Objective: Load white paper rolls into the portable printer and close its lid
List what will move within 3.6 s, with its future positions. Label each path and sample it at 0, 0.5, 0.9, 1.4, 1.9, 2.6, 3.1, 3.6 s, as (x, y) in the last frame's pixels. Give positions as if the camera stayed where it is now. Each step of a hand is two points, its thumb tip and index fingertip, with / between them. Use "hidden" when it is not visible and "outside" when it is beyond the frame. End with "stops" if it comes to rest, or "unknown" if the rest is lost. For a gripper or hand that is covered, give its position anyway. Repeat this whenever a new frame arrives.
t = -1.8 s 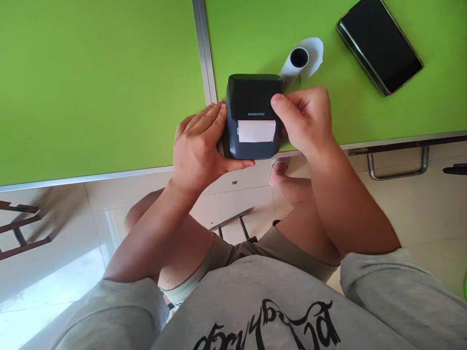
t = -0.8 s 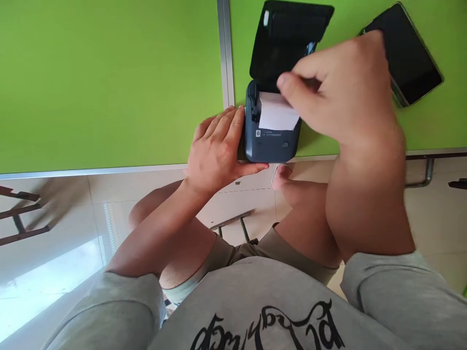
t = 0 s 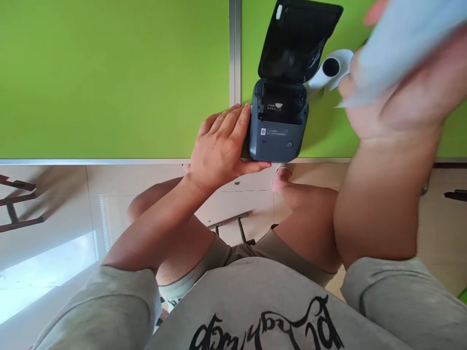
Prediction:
white paper roll with small core: (398, 49) (384, 52) (377, 53) stops
white paper roll with wide black core: (326, 73) (326, 73) (326, 73) (334, 72) (324, 81) (299, 82) (294, 88) (285, 98)

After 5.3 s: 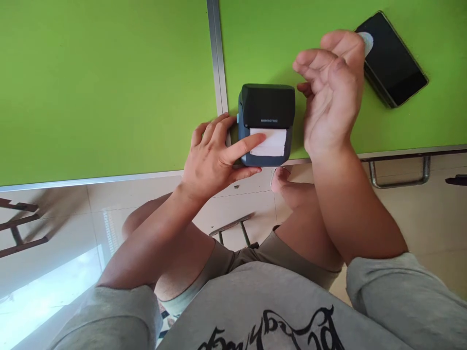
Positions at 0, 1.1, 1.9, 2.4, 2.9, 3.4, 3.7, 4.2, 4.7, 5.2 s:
white paper roll with wide black core: (269, 142) (265, 140) (265, 140) (265, 140) (265, 140) (265, 140) (265, 140) (266, 118) (354, 69) (333, 93)
left hand: (261, 176)/(260, 133) (267, 173)/(245, 114) (260, 178)/(235, 114) (264, 173)/(241, 114) unknown
right hand: (327, 67)/(317, 46) (269, 106)/(255, 99) (290, 89)/(289, 98) (287, 80)/(284, 89) (288, 77)/(280, 87) (279, 124)/(274, 81) (301, 70)/(292, 57) (281, 116)/(260, 101) (367, 61)/(324, 62) (298, 101)/(312, 104)

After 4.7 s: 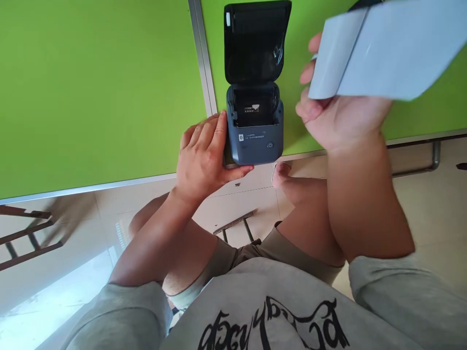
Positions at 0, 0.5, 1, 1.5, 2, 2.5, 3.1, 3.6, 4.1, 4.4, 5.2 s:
white paper roll with small core: (336, 43) (336, 43) (336, 43) (336, 43) (337, 51) (301, 22) (247, 108) (253, 119) (257, 126) (258, 142) (262, 134)
white paper roll with wide black core: (336, 56) (319, 85) (301, 79) (299, 75) stops
left hand: (258, 172)/(229, 111) (258, 168)/(228, 109) (257, 169)/(227, 111) (257, 173)/(226, 112) (258, 173)/(228, 111) (257, 171)/(228, 112) (256, 169)/(227, 112) (254, 168)/(247, 125) (252, 170)/(248, 133) (252, 170)/(247, 132) (261, 173)/(240, 112)
right hand: (352, 46)/(309, 50) (287, 94)/(303, 96) (283, 95)/(293, 68) (328, 75)/outside (312, 70)/(335, 38) (286, 74)/outside (253, 107)/(260, 113) (254, 140)/(265, 140) (307, 7)/(304, 21) (310, 64)/(306, 130) (263, 104)/(300, 126)

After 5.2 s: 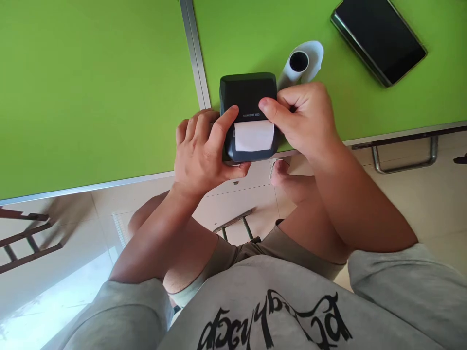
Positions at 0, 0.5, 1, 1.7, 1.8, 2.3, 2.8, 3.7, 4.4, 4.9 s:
left hand: (258, 171)/(235, 109) (219, 132)/(198, 103) (223, 68)/(189, 100) (235, 79)/(201, 113) (235, 79)/(202, 113) (234, 77)/(202, 110) (235, 79)/(198, 110) (232, 71)/(200, 104) (235, 69)/(201, 105) (236, 73)/(202, 104)
right hand: (257, 100)/(295, 122) (264, 101)/(290, 125) (260, 102)/(289, 124) (267, 99)/(295, 124) (265, 97)/(296, 124) (284, 129)/(330, 142) (315, 51)/(313, 99) outside/(326, 89) outside/(326, 89) outside/(327, 90)

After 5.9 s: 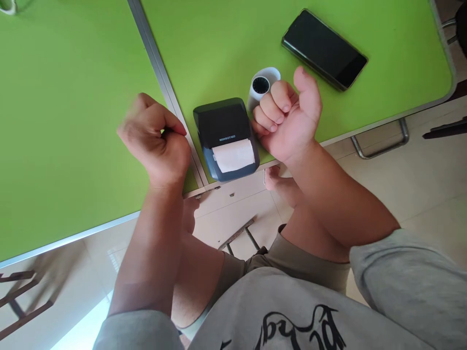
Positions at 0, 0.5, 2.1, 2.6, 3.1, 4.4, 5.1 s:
left hand: (169, 142)/(186, 136) (175, 144)/(189, 142) (153, 116)/(150, 80) (155, 88)/(100, 88) (146, 124)/(158, 106) (163, 131)/(158, 104) (140, 127)/(117, 125)
right hand: (315, 36)/(288, 113) (331, 37)/(291, 113) unknown

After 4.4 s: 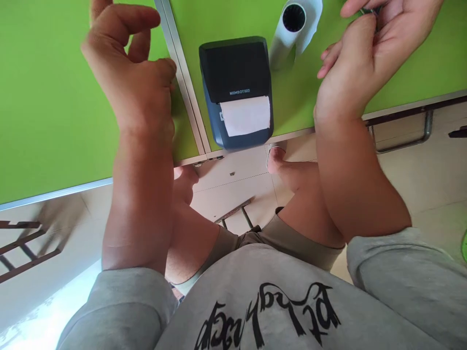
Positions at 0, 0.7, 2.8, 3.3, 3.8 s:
left hand: (157, 76)/(150, 29) (126, 60)/(88, 40) unknown
right hand: (345, 34)/outside (354, 29)/(369, 1) unknown

